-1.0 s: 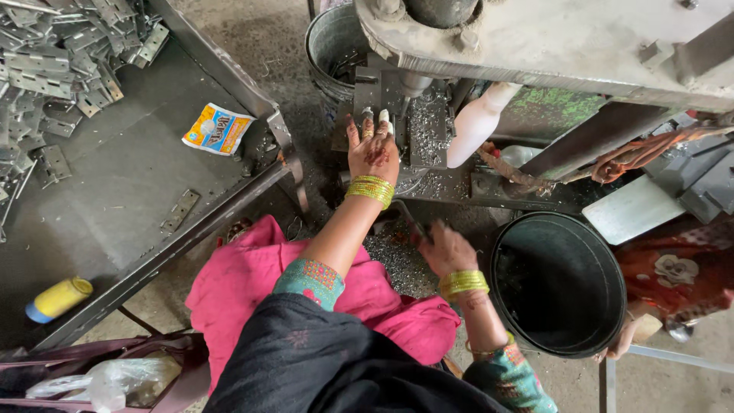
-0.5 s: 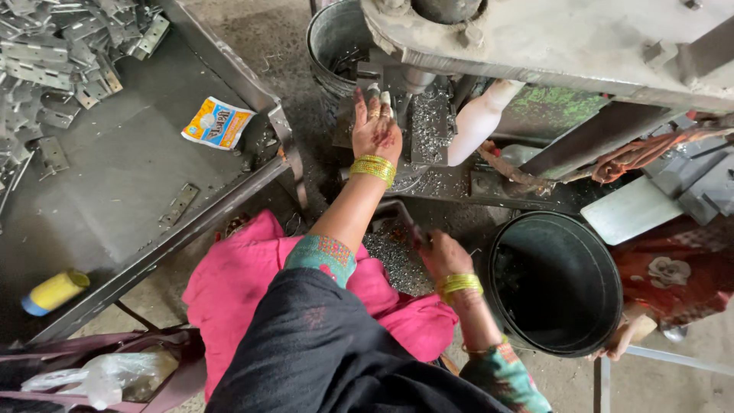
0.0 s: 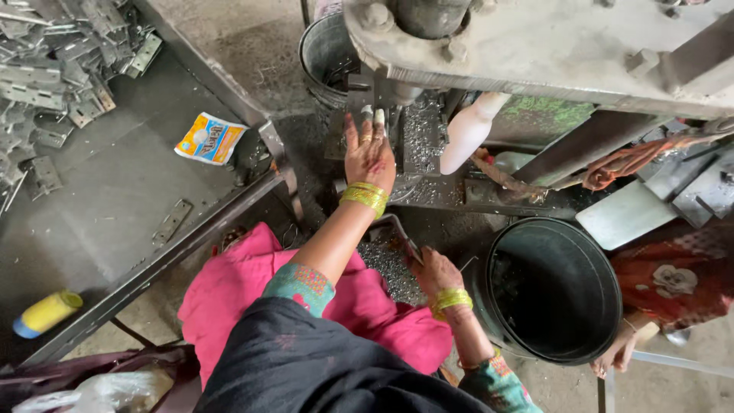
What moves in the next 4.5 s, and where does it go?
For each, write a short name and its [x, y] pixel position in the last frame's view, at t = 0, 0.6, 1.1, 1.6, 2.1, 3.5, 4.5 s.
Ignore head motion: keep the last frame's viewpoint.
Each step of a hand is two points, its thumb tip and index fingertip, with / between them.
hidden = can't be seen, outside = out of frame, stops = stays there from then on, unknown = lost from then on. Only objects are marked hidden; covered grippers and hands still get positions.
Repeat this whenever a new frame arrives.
bent metal drill press lever: [404, 236] [403, 239] [405, 234] [404, 233] [403, 249] [403, 243] [415, 205]
left hand: [383, 147]/[380, 130] [379, 145]/[376, 126] [379, 142]/[374, 123] [379, 132]/[373, 117] [378, 123]/[372, 101] [381, 147]/[379, 137] [186, 195]/[191, 196]
right hand: [407, 260]/[421, 258] [407, 263]/[421, 263] [410, 257]/[422, 258] [410, 258]/[423, 259] [405, 267]/[418, 269] [405, 262]/[419, 252] [430, 206]/[434, 199]

